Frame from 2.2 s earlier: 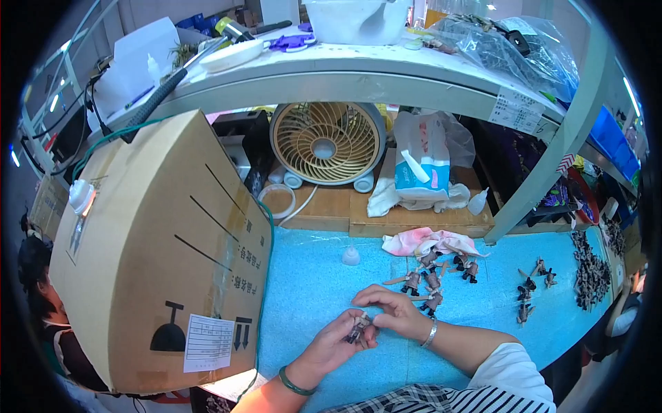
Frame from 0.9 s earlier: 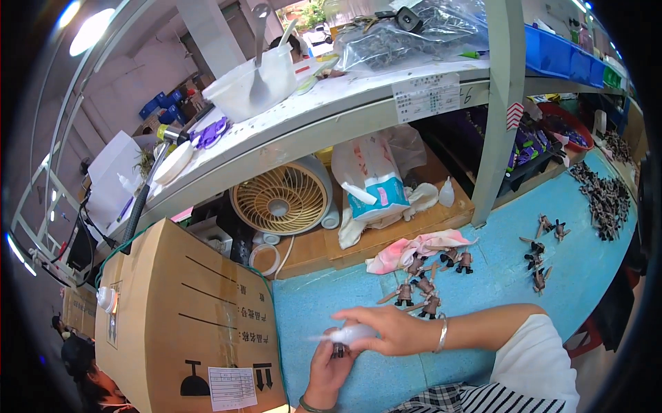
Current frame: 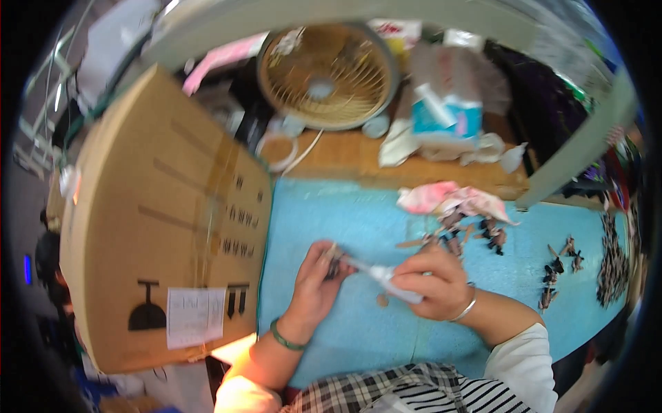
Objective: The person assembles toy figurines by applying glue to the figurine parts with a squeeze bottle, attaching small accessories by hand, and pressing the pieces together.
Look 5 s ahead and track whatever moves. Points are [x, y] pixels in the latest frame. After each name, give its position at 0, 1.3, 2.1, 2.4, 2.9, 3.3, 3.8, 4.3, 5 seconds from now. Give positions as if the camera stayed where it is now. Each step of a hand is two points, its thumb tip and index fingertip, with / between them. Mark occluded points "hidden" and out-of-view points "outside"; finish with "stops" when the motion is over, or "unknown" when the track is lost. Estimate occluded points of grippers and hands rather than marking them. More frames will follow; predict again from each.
translucent glue squeeze bottle: [398, 285] [382, 295] [382, 298] [383, 298] [387, 299] [385, 298] [384, 297] [384, 297] [411, 234]
left hand: [322, 257]/[331, 247] [331, 262]/[341, 251] [338, 267]/[343, 253] [340, 267]/[343, 253] [337, 265]/[343, 252] [338, 267]/[344, 252] [339, 266]/[342, 251] [339, 266]/[344, 251] [332, 260]/[345, 250]
right hand: [396, 285]/[395, 280] [390, 301]/[380, 298] [390, 304]/[383, 299] [392, 304]/[384, 297] [397, 303]/[386, 297] [395, 302]/[385, 296] [394, 300]/[384, 294] [393, 300]/[384, 294] [408, 245]/[404, 212]

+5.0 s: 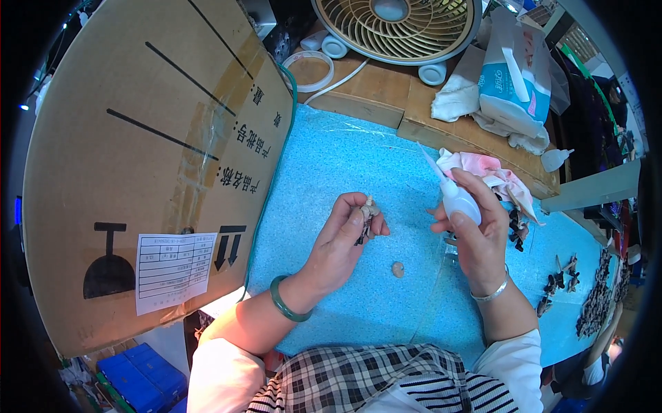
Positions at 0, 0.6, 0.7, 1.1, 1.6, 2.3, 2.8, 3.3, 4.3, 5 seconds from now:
translucent glue squeeze bottle: [459, 203] [442, 174] [416, 166] [399, 161] stops
brown toy figurine with sword: [366, 218] [368, 219] [365, 218] [365, 223] [377, 239] [388, 252] [383, 251] [370, 255] stops
left hand: [359, 212]/[374, 203] [356, 204]/[376, 202] [355, 202]/[375, 201] [356, 205]/[378, 205] [370, 225]/[390, 222] [386, 246]/[398, 246] [383, 253]/[396, 246] [373, 251]/[387, 240] [369, 251]/[384, 238] [371, 251]/[386, 234]
right hand: [452, 215]/[453, 176] [443, 180]/[439, 151] [417, 176]/[418, 147] [421, 171]/[418, 143] [391, 237]/[380, 209] [393, 255]/[397, 244] [388, 257]/[396, 246] [374, 254]/[378, 248] [367, 256]/[373, 250] [366, 256]/[372, 250]

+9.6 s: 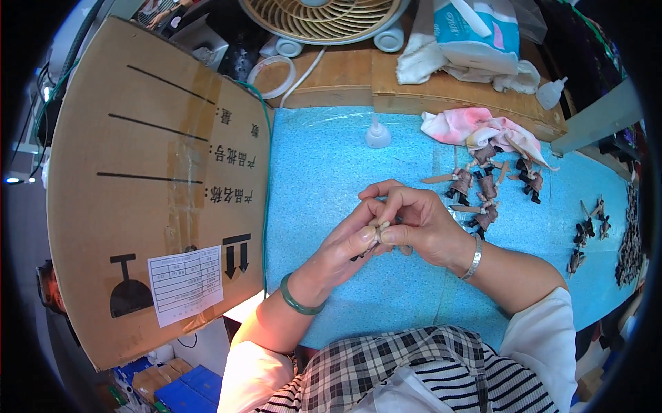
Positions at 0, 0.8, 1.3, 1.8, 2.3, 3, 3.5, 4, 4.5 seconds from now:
brown toy figurine with sword: [373, 239] [389, 235] [391, 238] [392, 237] [391, 237] [390, 240] [389, 239] [390, 240] [394, 238]
left hand: [370, 233]/[391, 222] [387, 221]/[395, 222] unknown
right hand: [379, 239]/[385, 229] [394, 226]/[402, 208] [395, 229]/[401, 211] [396, 228]/[402, 209] [396, 228]/[402, 208] [392, 231]/[400, 212] [394, 230]/[399, 210] [394, 231]/[400, 213] [398, 231]/[405, 215]

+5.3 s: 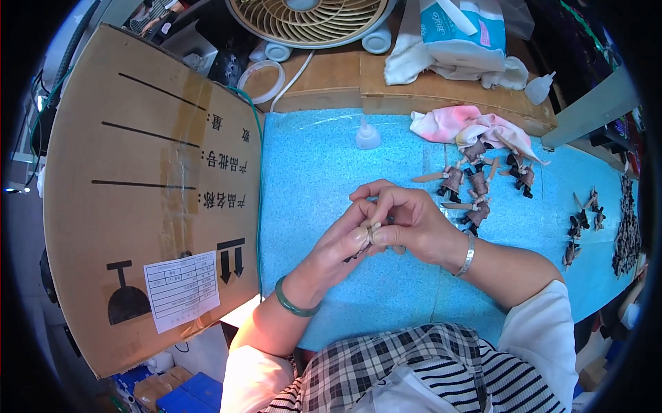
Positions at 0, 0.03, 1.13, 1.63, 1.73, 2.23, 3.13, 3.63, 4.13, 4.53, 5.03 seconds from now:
brown toy figurine with sword: [366, 240] [366, 240] [359, 230] [352, 234] [352, 235] [356, 238] [370, 241] [300, 361] [268, 382] hidden hidden
left hand: [361, 234]/[383, 222] [361, 234]/[383, 223] [342, 207]/[373, 207] [343, 206]/[364, 220] [346, 206]/[368, 216] [349, 205]/[373, 215] [368, 241]/[360, 231] [299, 369]/[293, 356] [270, 377]/[264, 377] [270, 371]/[265, 368] [314, 366]/[311, 359]
right hand: [373, 239]/[377, 228] [373, 239]/[377, 229] [381, 200]/[367, 203] [372, 222]/[367, 211] [371, 224]/[368, 211] [370, 232]/[365, 218] [374, 180]/[355, 189] [370, 188]/[360, 189] [380, 184]/[367, 180] [362, 209]/[357, 204] [372, 237]/[367, 225]

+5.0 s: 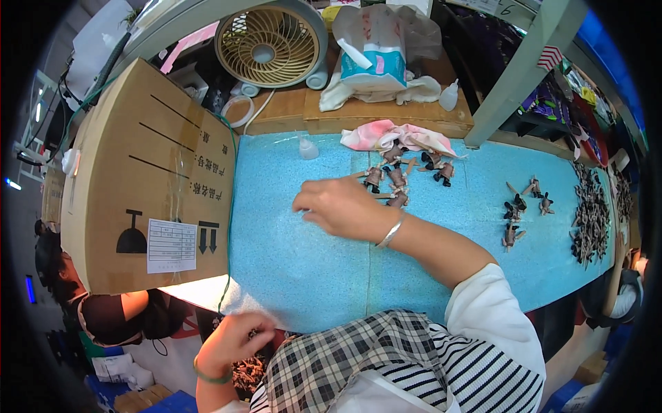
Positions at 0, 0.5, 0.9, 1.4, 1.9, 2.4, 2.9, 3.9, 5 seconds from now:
translucent glue squeeze bottle: [308, 149] [308, 149] [308, 149] [308, 149] [330, 139] [372, 172] [358, 189] [353, 192] [354, 193]
brown toy figurine with sword: [373, 178] [369, 188] [332, 192] [318, 187] [315, 179] [318, 177] [314, 181] stops
left hand: [272, 334]/[270, 328] [348, 212]/[345, 189] [345, 205]/[337, 178] [326, 197]/[327, 189] [327, 187]/[325, 177] [327, 188]/[326, 168] [325, 190]/[316, 175] stops
right hand: [311, 217]/[308, 208] [376, 190]/[375, 182] [351, 195]/[349, 187] [338, 160]/[338, 141] [329, 155]/[324, 134] [363, 190]/[372, 164] [358, 201]/[359, 184] [360, 202]/[354, 187] [368, 202]/[354, 187]

